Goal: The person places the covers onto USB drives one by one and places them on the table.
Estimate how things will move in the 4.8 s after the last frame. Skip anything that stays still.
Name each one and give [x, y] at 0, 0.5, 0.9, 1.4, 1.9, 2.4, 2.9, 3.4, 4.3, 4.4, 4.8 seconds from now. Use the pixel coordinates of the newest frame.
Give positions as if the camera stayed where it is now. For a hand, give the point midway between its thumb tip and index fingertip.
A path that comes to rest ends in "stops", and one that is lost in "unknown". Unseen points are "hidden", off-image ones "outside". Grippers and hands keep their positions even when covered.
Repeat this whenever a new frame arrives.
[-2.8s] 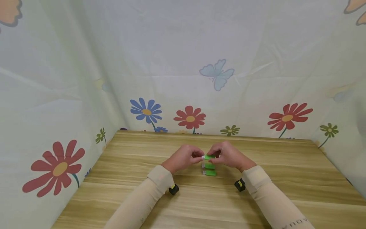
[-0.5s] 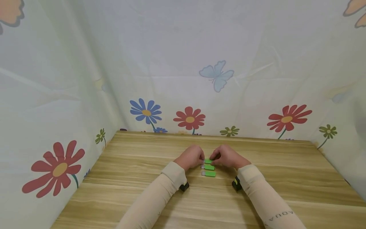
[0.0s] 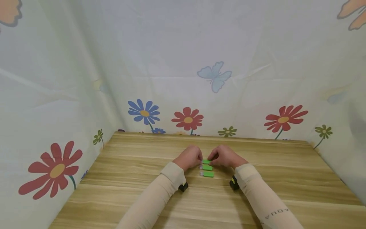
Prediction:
left hand: [204, 161] [204, 161] [204, 161] [203, 160] [200, 151] [194, 149] [189, 151] stops
right hand: [211, 160] [211, 161] [211, 161] [211, 160] [212, 155] [217, 151] [219, 152] stops

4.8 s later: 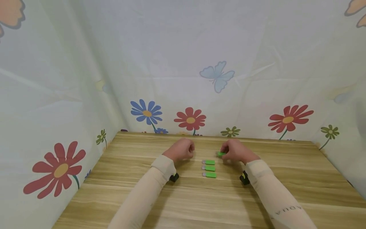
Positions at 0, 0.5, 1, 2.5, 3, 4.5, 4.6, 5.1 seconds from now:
green USB drive: [221, 154] [217, 153] [216, 154] [212, 159] [211, 159] [210, 160] [210, 160] [209, 153]
clear USB cap: [193, 153] [195, 152] [197, 154] [202, 158] [203, 158] [204, 160] [204, 160] [203, 153]
left hand: [194, 152] [197, 153] [199, 154] [205, 159] [206, 160] [207, 160] [207, 160] [207, 154]
right hand: [224, 155] [220, 154] [218, 155] [214, 160] [213, 160] [210, 161] [210, 160] [212, 154]

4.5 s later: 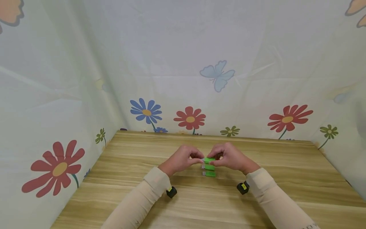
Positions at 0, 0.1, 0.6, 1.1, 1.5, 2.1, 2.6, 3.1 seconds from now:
green USB drive: [210, 160] [210, 160] [209, 153] [209, 152] [208, 154] stops
right hand: [210, 160] [209, 159] [211, 153] [212, 153] [213, 154] stops

